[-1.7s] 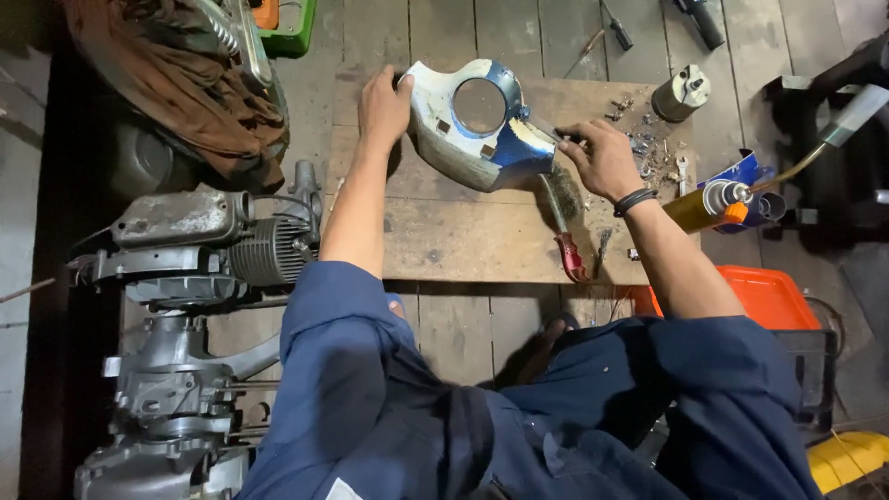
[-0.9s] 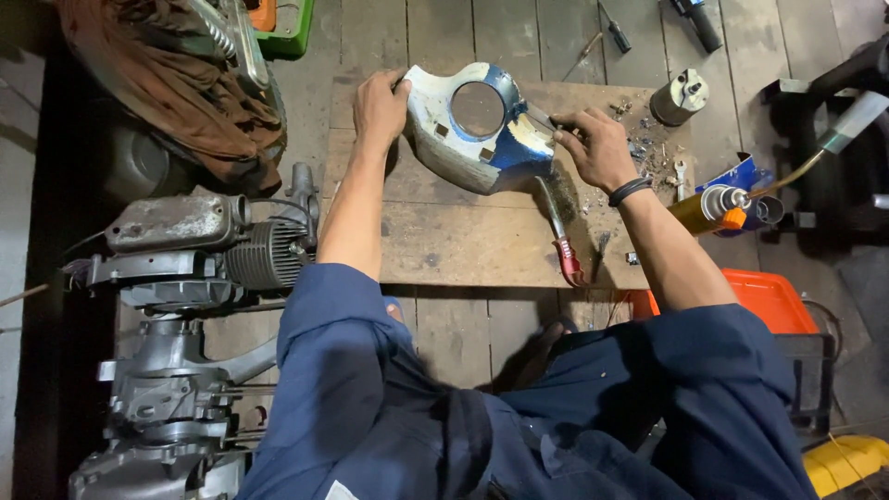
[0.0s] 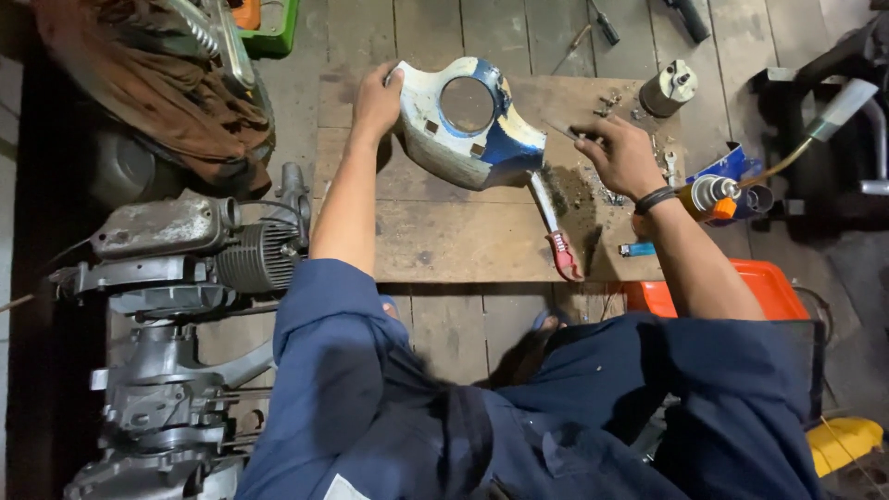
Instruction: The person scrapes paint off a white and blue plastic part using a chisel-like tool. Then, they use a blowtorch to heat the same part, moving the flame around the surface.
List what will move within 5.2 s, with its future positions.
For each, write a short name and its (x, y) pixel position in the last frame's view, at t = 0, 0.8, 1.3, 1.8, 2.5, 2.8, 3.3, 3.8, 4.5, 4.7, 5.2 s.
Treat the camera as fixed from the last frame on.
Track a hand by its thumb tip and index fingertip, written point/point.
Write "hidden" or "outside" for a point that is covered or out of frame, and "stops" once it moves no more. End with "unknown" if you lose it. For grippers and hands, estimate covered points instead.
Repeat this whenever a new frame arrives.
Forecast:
white and blue plastic cover: (461, 140) (471, 161) stops
flat metal scraper: (581, 140) (586, 205) (562, 192) (553, 176) (542, 157) (556, 170) (552, 158) (549, 152) (557, 178) (553, 178) (547, 159)
left hand: (398, 69)/(396, 61) (413, 85)/(414, 74) (411, 92)/(406, 78) (413, 91)/(409, 79) (412, 91)/(407, 78) (405, 88)/(408, 78) (407, 91)/(408, 79) (405, 88)/(405, 77) (410, 90)/(403, 76) (410, 91)/(414, 78) (409, 90)/(415, 77)
right hand: (576, 140)/(573, 126) (584, 205)/(581, 202) (556, 195)/(551, 179) (555, 179)/(545, 159) (544, 158)/(535, 136) (555, 173)/(549, 152) (553, 160)/(546, 138) (549, 154)/(541, 131) (556, 182)/(546, 161) (553, 184)/(544, 161) (551, 165)/(540, 141)

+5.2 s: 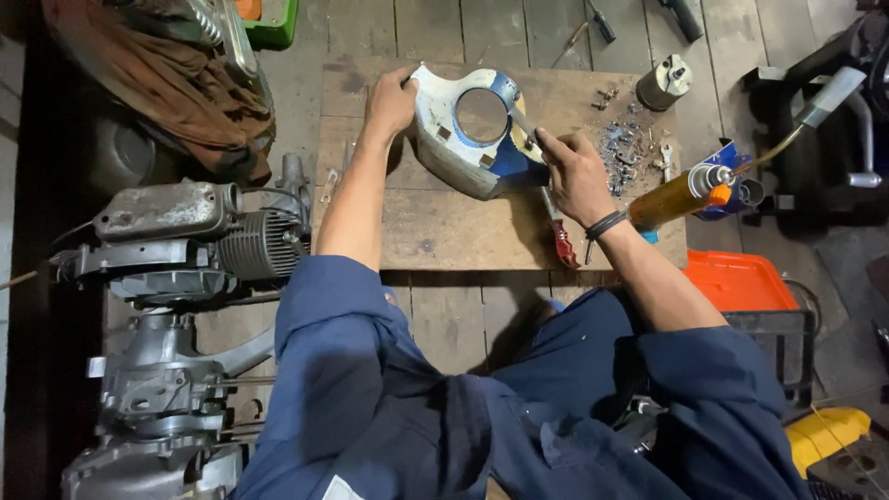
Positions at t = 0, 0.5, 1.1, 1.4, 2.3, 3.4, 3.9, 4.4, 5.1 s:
flat metal scraper: (546, 147) (543, 143) (549, 139) (546, 131) (547, 109) (560, 114) (550, 92) (548, 87) (540, 87)
right hand: (550, 153)/(539, 129) (553, 152)/(535, 125) (552, 146)/(540, 122) (549, 138)/(535, 116) (547, 109)/(531, 94) (559, 117)/(544, 101) (548, 93)/(526, 80) (547, 80)/(524, 78) (536, 79)/(513, 79)

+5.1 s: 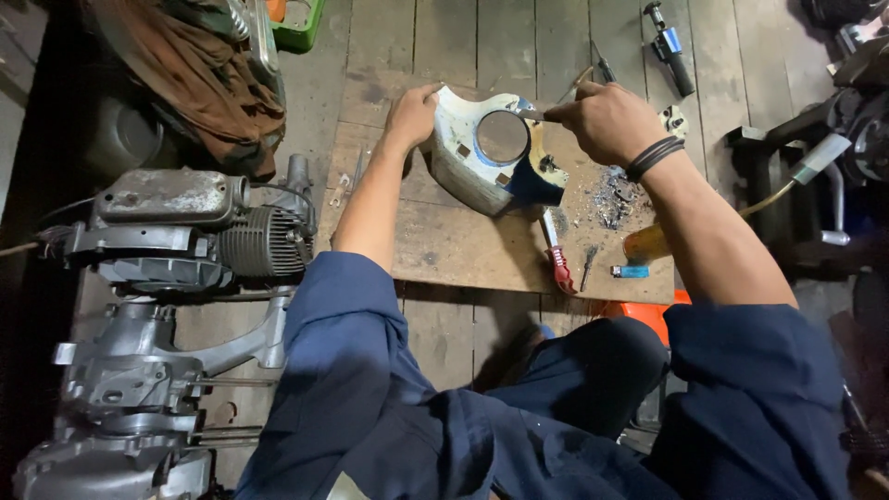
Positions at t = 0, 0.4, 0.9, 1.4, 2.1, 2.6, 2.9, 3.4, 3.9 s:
flat metal scraper: (564, 118) (562, 116) (562, 119) (562, 117) (575, 156) (571, 133) stops
left hand: (431, 95)/(442, 85) (432, 95)/(443, 85) (430, 96)/(442, 78) (429, 95)/(443, 85) (459, 74)/(434, 79) stops
right hand: (562, 110)/(538, 108) (564, 111)/(536, 105) (564, 116)/(544, 109) (569, 114)/(540, 108) (577, 163)/(567, 143) (577, 142)/(560, 126) (573, 135)/(562, 126) (577, 139)/(564, 130) (580, 144)/(566, 133)

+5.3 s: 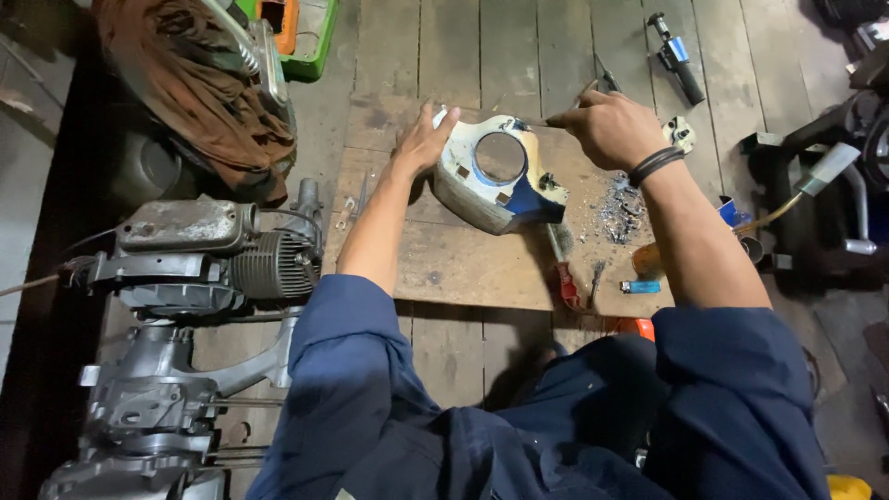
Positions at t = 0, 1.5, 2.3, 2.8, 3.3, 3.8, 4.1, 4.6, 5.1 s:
flat metal scraper: (568, 125) (563, 135) (563, 136) (554, 122) (555, 124) (547, 118) (594, 170) (602, 173) (580, 190)
right hand: (563, 115)/(546, 116) (567, 143)/(555, 139) (561, 138)/(540, 126) (548, 118)/(532, 113) (548, 116)/(535, 117) (538, 113)/(525, 115) (594, 170)/(577, 158) (594, 168)/(578, 159) (581, 187)/(550, 177)

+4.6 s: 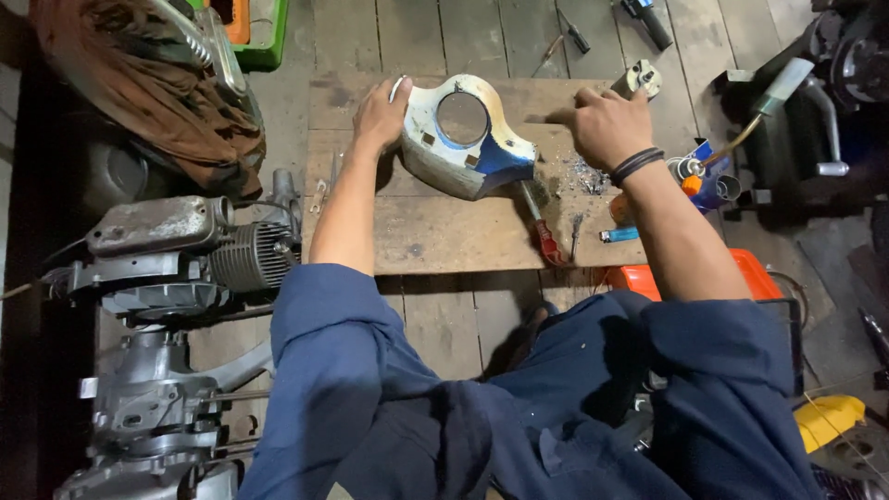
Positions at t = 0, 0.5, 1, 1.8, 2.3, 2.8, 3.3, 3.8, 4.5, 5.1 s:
flat metal scraper: (567, 121) (546, 140) (575, 167) (570, 174) (573, 172) (572, 170) (573, 171) (574, 169) (558, 170) (556, 169)
left hand: (407, 78)/(397, 77) (403, 81)/(395, 79) (388, 92)/(393, 83) stops
right hand: (558, 117)/(542, 110) (546, 136)/(515, 132) (569, 164)/(546, 159) (568, 171)/(548, 158) (566, 172)/(564, 166) (570, 172)/(560, 163) (568, 176)/(552, 155) (565, 170)/(548, 155) (548, 173)/(539, 165) (551, 172)/(534, 160)

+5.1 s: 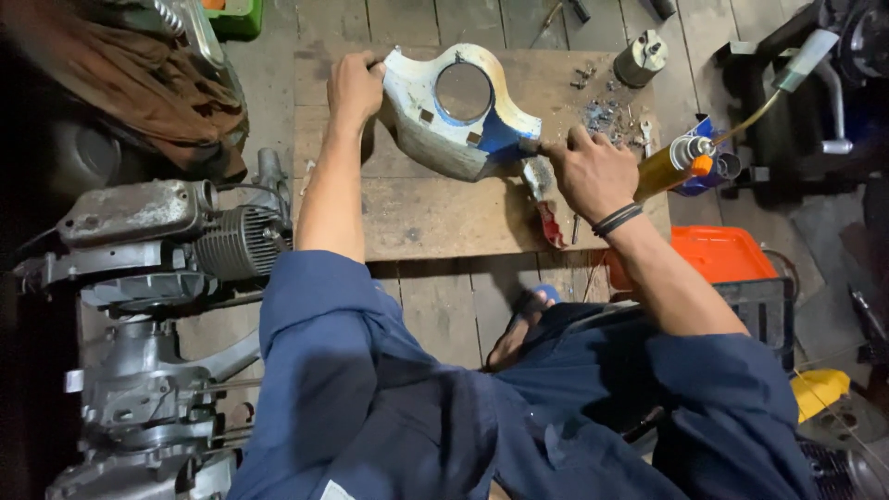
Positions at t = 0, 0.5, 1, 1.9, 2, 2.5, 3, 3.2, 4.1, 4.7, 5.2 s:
flat metal scraper: (561, 150) (572, 149) (573, 145) (593, 142) (595, 150) (648, 117) (592, 124) (594, 120) stops
left hand: (380, 65)/(379, 57) (375, 65)/(380, 62) (380, 65)/(383, 58) (378, 72)/(373, 71) (370, 74)/(365, 76) (368, 81)/(366, 75) (369, 85)/(363, 76) (369, 85)/(362, 75) (368, 81)/(367, 82) stops
right hand: (556, 153)/(537, 140) (568, 148)/(552, 136) (560, 145)/(555, 136) (590, 141)/(601, 136) (593, 143)/(611, 111) (627, 80)/(619, 90) (567, 111)/(571, 120) (566, 112)/(573, 114) (561, 107)/(563, 119) (567, 103)/(568, 118) (568, 104)/(567, 115)

